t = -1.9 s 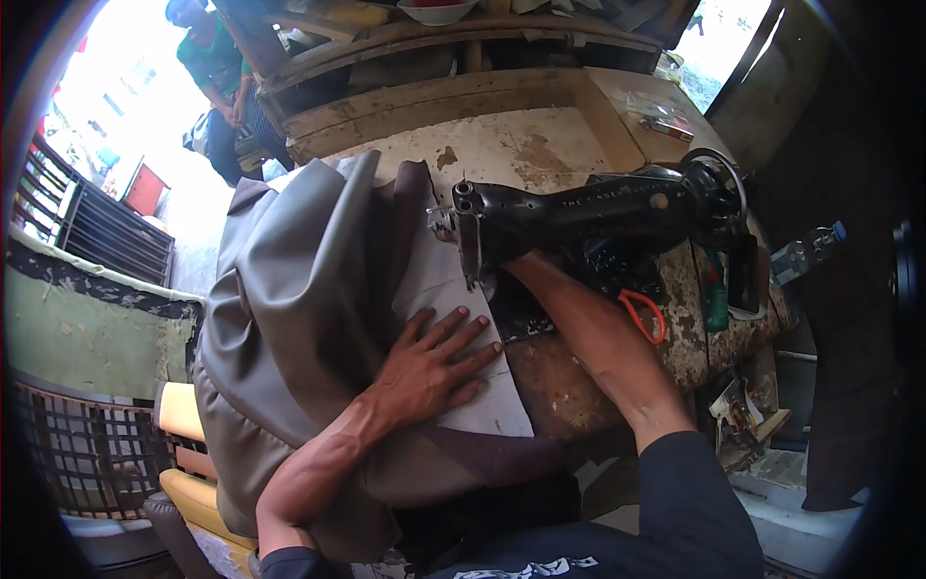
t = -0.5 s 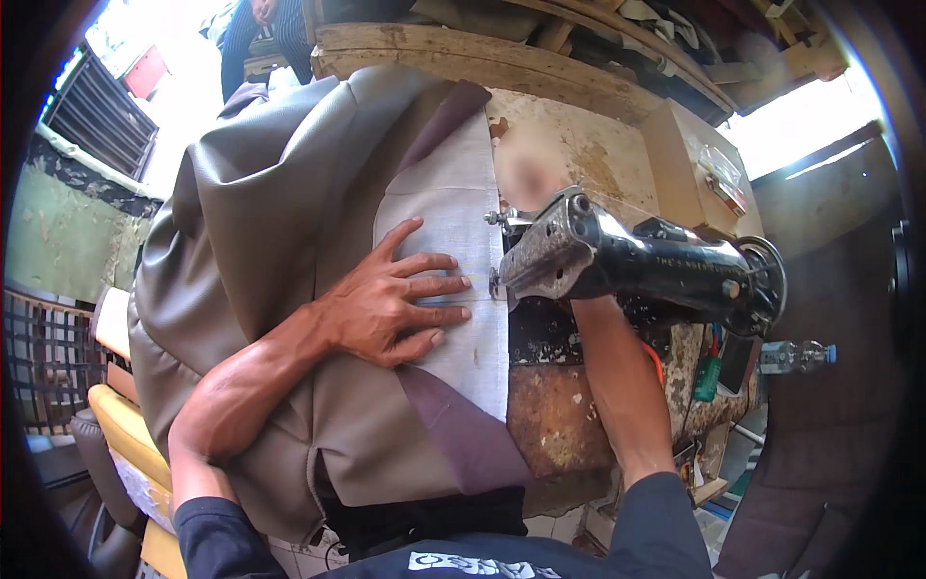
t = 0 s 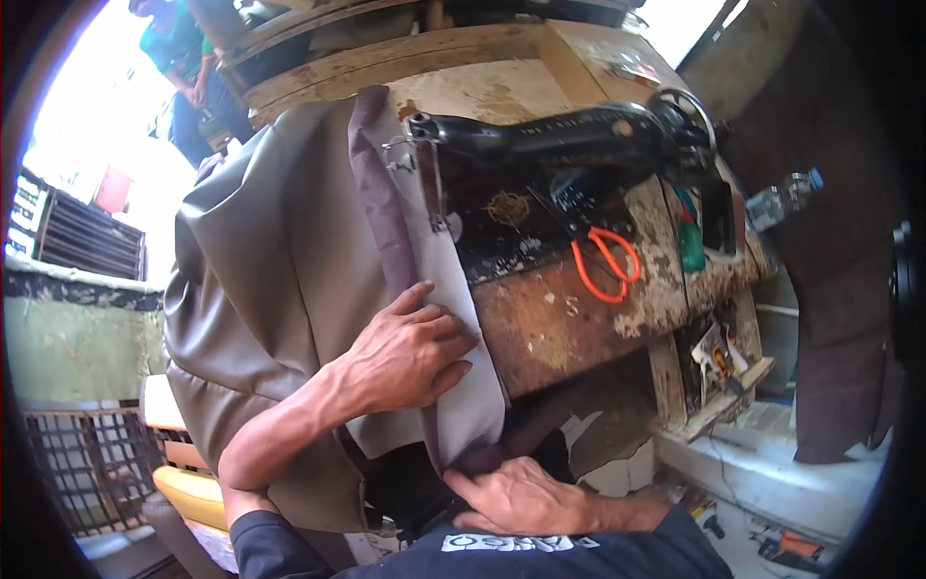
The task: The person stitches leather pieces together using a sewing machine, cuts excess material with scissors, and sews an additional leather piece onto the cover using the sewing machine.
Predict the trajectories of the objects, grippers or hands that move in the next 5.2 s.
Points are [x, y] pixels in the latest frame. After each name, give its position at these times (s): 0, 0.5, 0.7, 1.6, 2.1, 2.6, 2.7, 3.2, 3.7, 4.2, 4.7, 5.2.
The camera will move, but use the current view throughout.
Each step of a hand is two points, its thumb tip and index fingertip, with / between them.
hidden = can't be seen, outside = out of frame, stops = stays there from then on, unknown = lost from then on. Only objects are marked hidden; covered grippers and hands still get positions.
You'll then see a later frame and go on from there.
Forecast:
grey-brown leather cover: [275, 289] [280, 274] [277, 267] [270, 266] [264, 267] [264, 285] [248, 313] [267, 318] [262, 324] [248, 348] [199, 285] [186, 276]
purple leather strip with white backing: [434, 297] [431, 296] [431, 284] [420, 265] [407, 254] [405, 252] [391, 262] [406, 267] [408, 268] [411, 262] stops
left hand: [452, 365]/[467, 336] [445, 372]/[467, 342] [438, 376]/[468, 343] [429, 342]/[461, 308] [421, 310]/[449, 277] [428, 289]/[443, 256] [416, 288]/[426, 256] [206, 469]/[209, 460] [224, 507]/[221, 490] [137, 485]/[136, 469] [58, 327]/[59, 340] [380, 246]/[387, 205]
right hand: [466, 515]/[474, 487] [489, 419]/[513, 411] [496, 419]/[510, 410] [493, 374]/[490, 355] [486, 342]/[481, 322] [487, 309]/[483, 293] [481, 304]/[474, 289] [479, 301]/[472, 288] [472, 301]/[468, 289] [470, 309]/[466, 297] [465, 314]/[461, 300] [464, 306]/[474, 305]

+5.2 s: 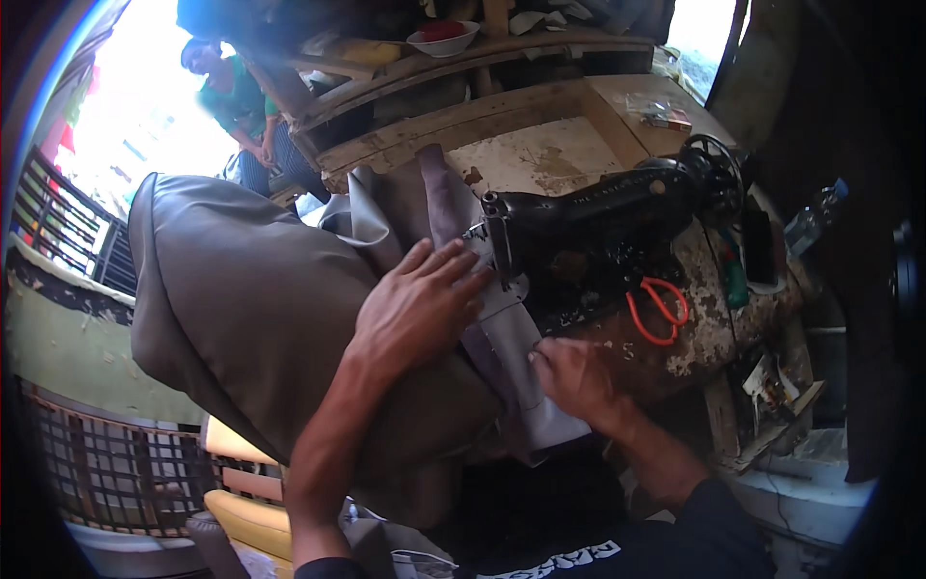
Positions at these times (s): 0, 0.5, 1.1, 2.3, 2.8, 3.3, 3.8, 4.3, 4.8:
grey-brown leather cover: [289, 318] [290, 333] [317, 307] [328, 284] [329, 286] [334, 296] [328, 312] stops
purple leather strip with white backing: [492, 311] [482, 294] [493, 295] [490, 294] [493, 299] [499, 313] [495, 325] [492, 313] [494, 314]
sewing machine handwheel: [713, 174] [713, 174] [738, 177] [742, 186] [729, 181] [717, 175] stops
left hand: [464, 301]/[468, 265] [473, 302]/[464, 275] [484, 347]/[505, 293] [467, 400]/[514, 378] [467, 403]/[518, 380] [496, 428]/[525, 377] [503, 424]/[520, 370] unknown
right hand: [537, 353]/[546, 352] [514, 234]/[523, 220] [723, 122]/[738, 129] [684, 139]/[712, 154] [726, 137]/[718, 159] [529, 249]/[529, 247] [528, 381]/[531, 358] [535, 367]/[533, 344] [539, 359]/[544, 348]

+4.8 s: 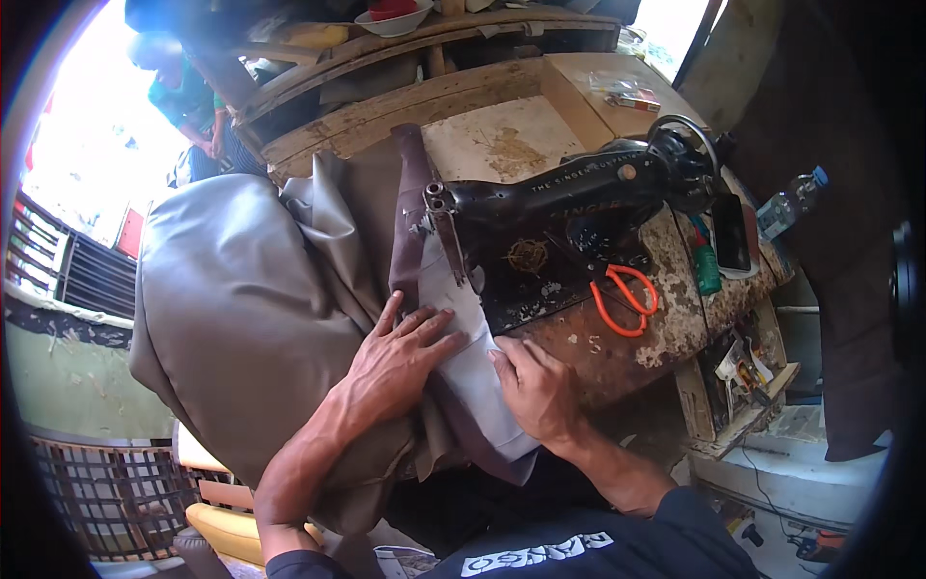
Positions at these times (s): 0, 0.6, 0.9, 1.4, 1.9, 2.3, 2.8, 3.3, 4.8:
grey-brown leather cover: [268, 318] [266, 325] [266, 331] [259, 333] [259, 336] [258, 336] [273, 338] [267, 338] [261, 319]
purple leather strip with white backing: [446, 311] [447, 317] [454, 312] [445, 303] [443, 301] [454, 311] [448, 319] [451, 319] [425, 298]
orange-handled scissors: [615, 288] [615, 288] [615, 288] [514, 392] [504, 371] [579, 343] [619, 302] stops
left hand: [419, 371]/[459, 338] [407, 363]/[422, 354] [451, 388]/[483, 344] [453, 387]/[486, 350] [450, 386]/[484, 349] [437, 389]/[476, 366] [476, 407]/[484, 364] [451, 411]/[477, 371] [392, 331]/[434, 298]
right hand: [496, 358]/[501, 345] [514, 363]/[515, 353] [596, 312]/[593, 282] [519, 366]/[492, 370] [509, 345]/[485, 362] [561, 345]/[577, 319] [516, 393]/[514, 353] [521, 408]/[525, 376] [466, 361]/[473, 319]

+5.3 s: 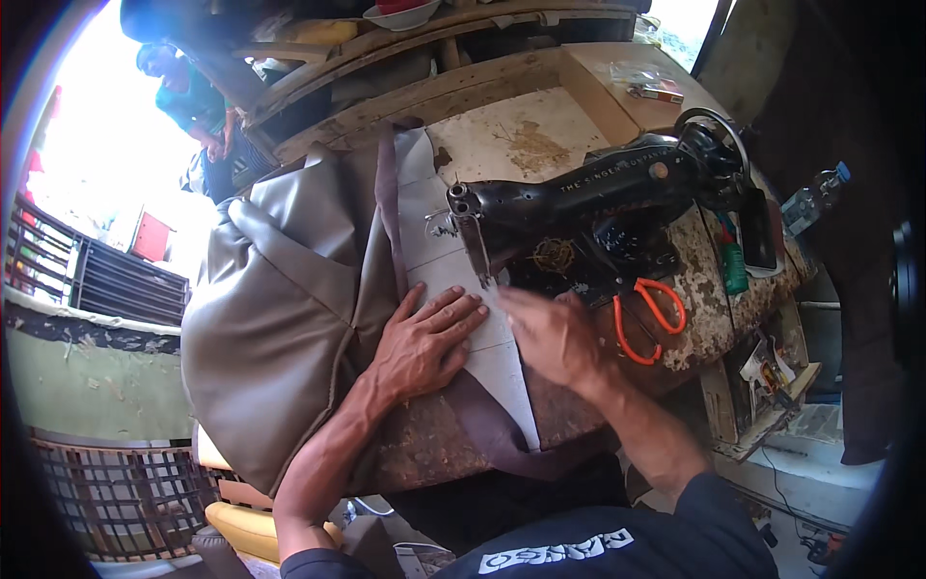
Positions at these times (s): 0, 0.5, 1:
left hand: [457, 348]/[482, 310] [447, 331]/[477, 293] [445, 335]/[475, 298]
right hand: [503, 313]/[502, 289] [481, 241]/[470, 209] [478, 223]/[464, 203]

